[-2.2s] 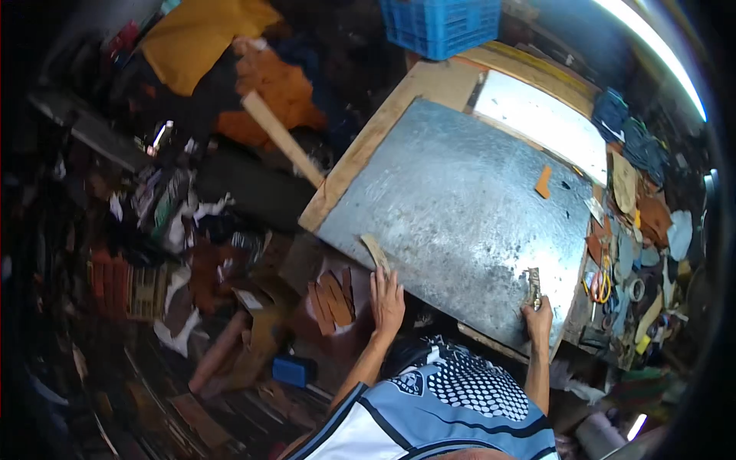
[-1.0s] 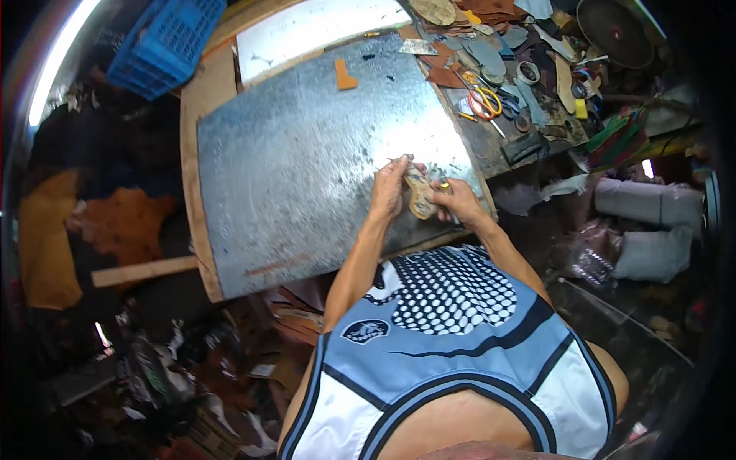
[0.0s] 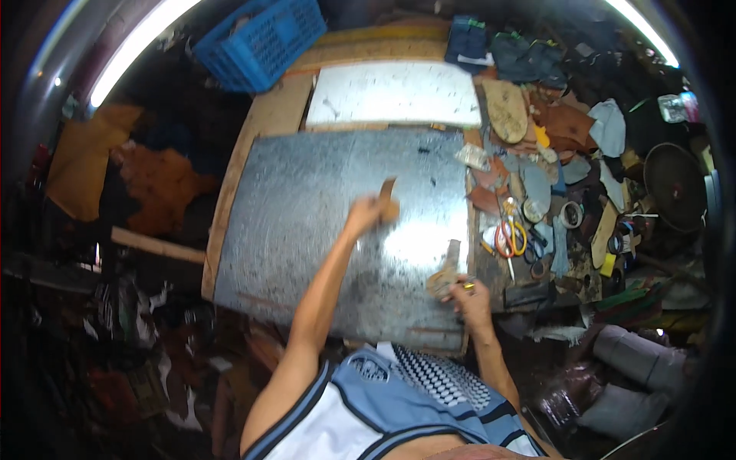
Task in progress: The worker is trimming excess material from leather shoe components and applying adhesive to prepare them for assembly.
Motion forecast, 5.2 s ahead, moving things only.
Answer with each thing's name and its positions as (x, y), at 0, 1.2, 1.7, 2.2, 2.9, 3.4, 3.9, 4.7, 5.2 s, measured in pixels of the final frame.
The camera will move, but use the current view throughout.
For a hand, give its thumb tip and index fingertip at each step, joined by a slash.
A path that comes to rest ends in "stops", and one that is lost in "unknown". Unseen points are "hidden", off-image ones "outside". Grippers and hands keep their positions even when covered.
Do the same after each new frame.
long curved printed cardboard template: hidden hidden (269, 338) (269, 338) (263, 340) (251, 348) (253, 346) (245, 348) (226, 354)
short printed cardboard template: (446, 273) (268, 348) (265, 318) stops
small L-shaped orange leather piece: (389, 201) (256, 349) (254, 326) stops
cutting knife with brass collar: (466, 287) (391, 302) stops
left hand: (382, 202)/(383, 207) (284, 350)/(278, 344) (295, 320)/(289, 318) (296, 344)/(282, 347) (298, 349)/(282, 349) (286, 353)/(274, 355) (297, 348)/(278, 349) (297, 348)/(276, 349) (277, 354)/(274, 354)
right hand: (449, 287)/(451, 279) (368, 282)/(374, 276) stops

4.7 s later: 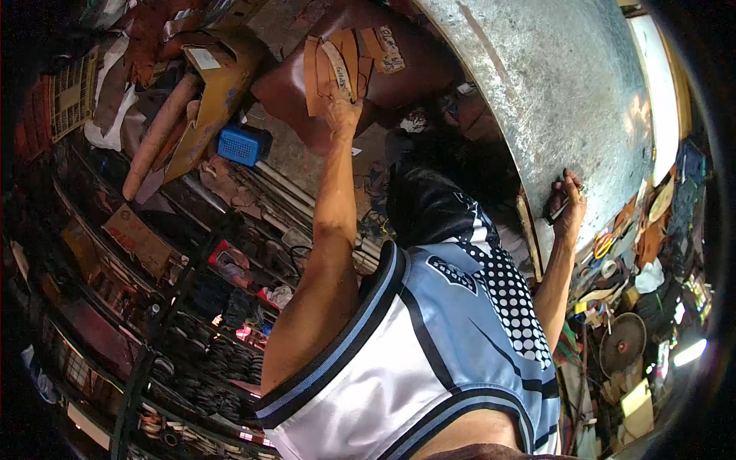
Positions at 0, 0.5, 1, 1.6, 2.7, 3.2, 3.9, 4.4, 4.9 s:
long curved printed cardboard template: (338, 67) (331, 65) (305, 59) (329, 71) stops
cutting knife with brass collar: (559, 205) (558, 203) (558, 203) (557, 204) (557, 205) (559, 207) (556, 203) (558, 204) (548, 192)
curved brown leather strip with rounded end: hidden hidden hidden hidden (346, 54) (345, 56) (324, 74) (351, 60) (320, 92)
short brown leather piece with rounded end: hidden (350, 86) (350, 86) (348, 67) (362, 55) (365, 74) stops
left hand: (360, 103)/(326, 84) (341, 96)/(326, 90) (319, 87)/(306, 85) (352, 87)/(337, 83) (355, 76)/(334, 61) (353, 79)/(335, 64) (320, 97)/(314, 84) (353, 86)/(352, 81) (289, 47)/(286, 50)
right hand: (570, 176)/(566, 170) (569, 176)/(566, 168) (570, 176)/(566, 169) (569, 176)/(566, 168) (568, 176)/(566, 167) (570, 177)/(568, 169) (568, 174)/(565, 166) (570, 177)/(568, 169) (558, 163)/(555, 156)

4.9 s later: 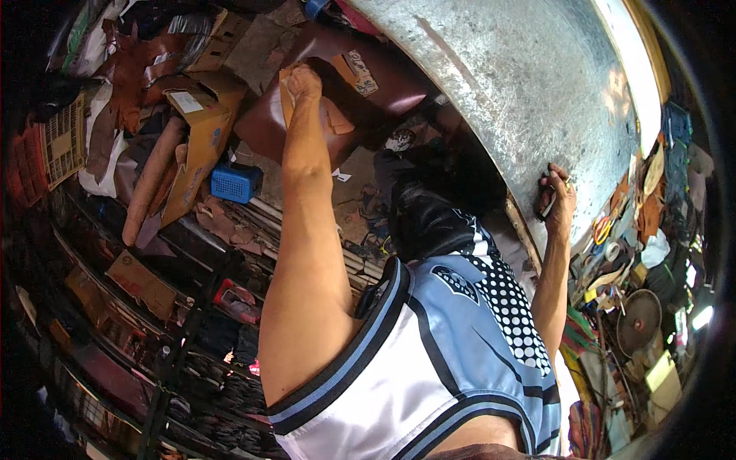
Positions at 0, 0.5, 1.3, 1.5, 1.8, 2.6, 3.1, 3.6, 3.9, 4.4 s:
long curved printed cardboard template: (286, 103) (286, 103) (286, 103) (286, 103) (286, 103) (307, 90) (566, 154) (582, 157) (562, 151) (565, 149)
cutting knife with brass collar: (545, 201) (555, 212) (548, 213) (440, 144) (468, 164) (565, 218) (571, 231) (591, 207) (582, 195) (585, 200)
curved brown leather strip with rounded end: (330, 112) (344, 93) (305, 77) (378, 125) (414, 132) (582, 156) (582, 156) (582, 156) (582, 161) (583, 169)
left hand: (301, 68)/(298, 71) (331, 61)/(326, 55) (291, 69)/(290, 59) (327, 84)/(325, 71) (336, 77)/(335, 70) (334, 108)/(328, 111) (578, 193)/(573, 188) (565, 203)/(565, 172) (567, 163)/(566, 119) (566, 163)/(564, 121)
right hand: (554, 172)/(551, 166) (565, 183)/(564, 177) (550, 177)/(545, 169) (422, 160)/(424, 128) (449, 167)/(445, 161) (556, 205)/(553, 199) (570, 217)/(564, 209) (587, 204)/(582, 197) (577, 196)/(572, 190) (581, 202)/(585, 189)

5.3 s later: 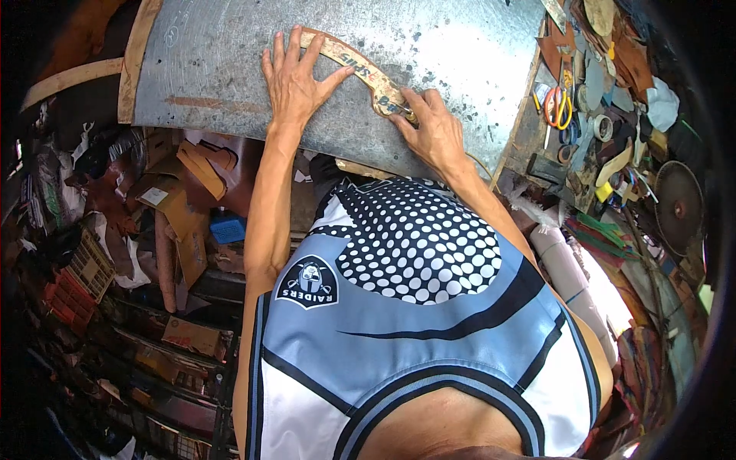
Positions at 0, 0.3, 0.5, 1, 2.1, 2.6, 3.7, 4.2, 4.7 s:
cutting knife with brass collar: (409, 115) (407, 114) (407, 113) (408, 116) (415, 105) (337, 35) (316, 34) (361, 61) (383, 81)
left hand: (350, 74)/(324, 38) (350, 73)/(324, 36) (350, 73)/(320, 35) (358, 82)/(317, 50) (360, 78)/(314, 47) (366, 77)/(324, 47) (364, 79)/(314, 37) (367, 74)/(315, 40) (376, 86)/(334, 51)
right hand: (397, 119)/(407, 92) (395, 120)/(403, 91) (395, 119)/(403, 91) (397, 123)/(407, 94) (408, 106)/(411, 92) (346, 39)/(332, 20) (328, 39)/(317, 28) (370, 65)/(364, 52) (394, 92)/(389, 77)

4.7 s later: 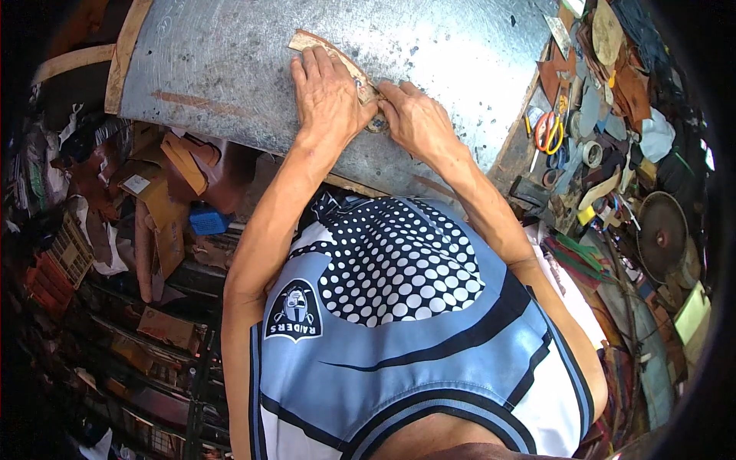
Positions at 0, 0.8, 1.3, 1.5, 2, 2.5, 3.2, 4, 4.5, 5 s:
long curved printed cardboard template: (348, 71) (349, 71) (359, 60) (416, 55) (430, 23) (450, 15) (489, 15) (494, 13) stops
cutting knife with brass collar: (378, 92) (412, 139) (397, 107) (444, 90) (441, 56) (456, 50) (495, 51) stops
curved brown leather strip with rounded end: (339, 54) (339, 54) (342, 49) (344, 48) (347, 44) (376, 41) (236, 122) (218, 120) stops
curved tan leather strip: (184, 164) (184, 164) (184, 164) (184, 164) (184, 164) (184, 164) (198, 143) (210, 126) stops
left hand: (370, 97)/(331, 56) (374, 100)/(322, 50) (335, 28)/(322, 8) (382, 20)/(382, 6) (294, 15)/(293, 8) (359, 34)/(315, 10) (219, 102)/(215, 100) (242, 139)/(213, 139) (245, 135)/(221, 139) (244, 138)/(225, 141)
right hand: (388, 105)/(385, 88) (415, 149)/(417, 132) (380, 112)/(399, 88) (416, 88)/(424, 77) (418, 55)/(443, 39) (439, 49)/(462, 42) (475, 47)/(494, 42) (481, 48)/(502, 43) stops

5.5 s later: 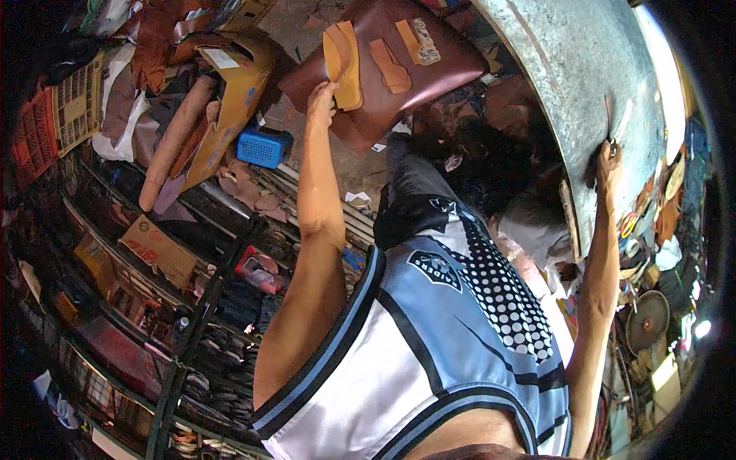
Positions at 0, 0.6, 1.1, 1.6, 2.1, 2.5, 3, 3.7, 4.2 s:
curved brown leather strip with rounded end: (345, 63) (366, 58) (367, 62) (367, 62) (367, 62) hidden hidden hidden hidden
curved tan leather strip: hidden (340, 61) (336, 59) (320, 64) (338, 44) (365, 46) stops
curved tan leather strip: (332, 60) (347, 73) stops
brown leather strip with tan backing: hidden hidden hidden (331, 56) (331, 56) (331, 56) (344, 48) (331, 61) (263, 94)
left hand: (337, 80)/(330, 81) (383, 88)/(371, 83) (351, 76)/(334, 80) (333, 75)/(322, 81) (348, 51)/(336, 55) (371, 57)/(350, 57) (350, 77)/(342, 76) (339, 78)/(336, 81) (248, 81)/(251, 72)

